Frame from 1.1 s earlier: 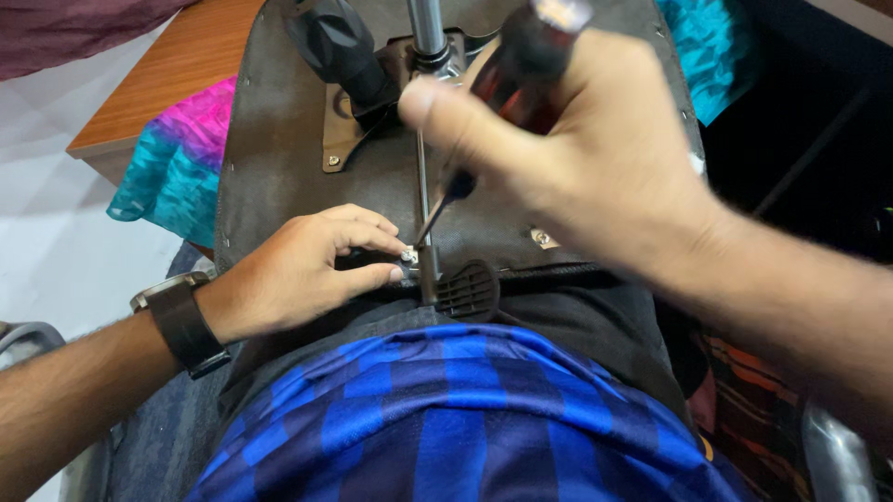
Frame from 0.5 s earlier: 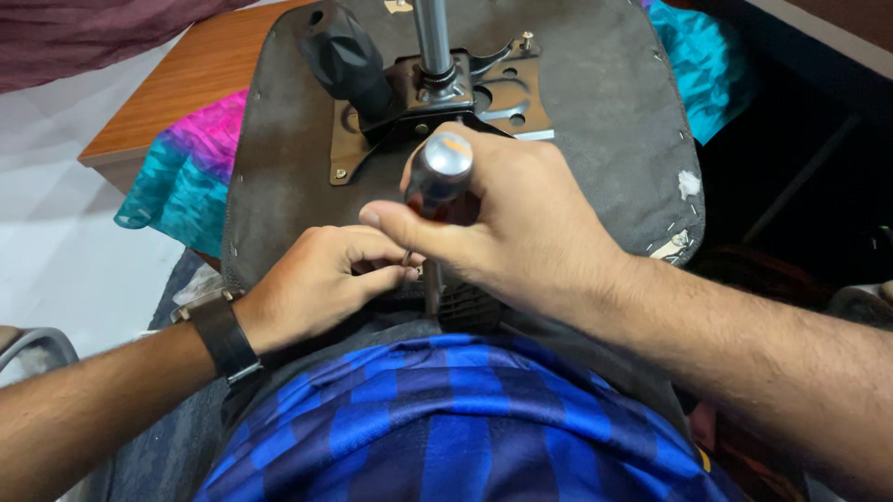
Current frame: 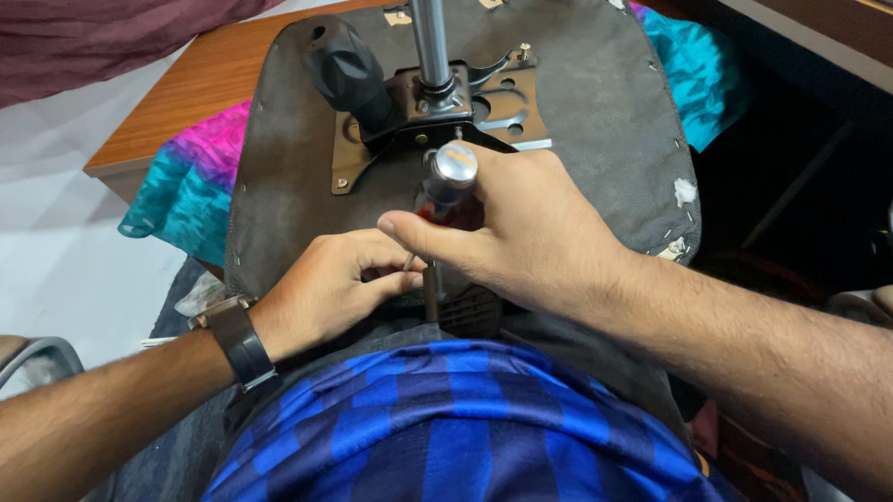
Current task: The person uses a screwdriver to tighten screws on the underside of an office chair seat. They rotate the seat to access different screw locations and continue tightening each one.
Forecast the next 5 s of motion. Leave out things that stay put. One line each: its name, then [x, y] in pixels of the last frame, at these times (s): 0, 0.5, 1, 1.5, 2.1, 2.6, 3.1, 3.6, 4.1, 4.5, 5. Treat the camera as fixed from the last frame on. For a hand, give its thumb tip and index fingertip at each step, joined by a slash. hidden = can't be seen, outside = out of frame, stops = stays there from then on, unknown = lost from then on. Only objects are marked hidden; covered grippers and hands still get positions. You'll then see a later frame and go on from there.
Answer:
screwdriver with red and black handle: [446, 195] [436, 195] [423, 191] [412, 212] [427, 202] [422, 190] [378, 204] [411, 179] [393, 178] [376, 187] [372, 177]
left hand: [409, 279]/[420, 268] [411, 283]/[423, 270] [415, 284]/[419, 264] [408, 284]/[411, 266] [407, 278]/[418, 258] [410, 278]/[425, 261] [405, 273]/[408, 260] [397, 267]/[403, 275] [395, 268]/[411, 266] [397, 274]/[436, 262] [400, 270]/[422, 268]
right hand: [388, 228]/[438, 210] [389, 222]/[442, 206] [376, 224]/[423, 211] [360, 237]/[413, 227] [376, 220]/[422, 215] [375, 216]/[422, 206] [364, 239]/[406, 202] [393, 229]/[401, 209] [384, 236]/[401, 211] [365, 229]/[391, 207] [375, 237]/[390, 201]

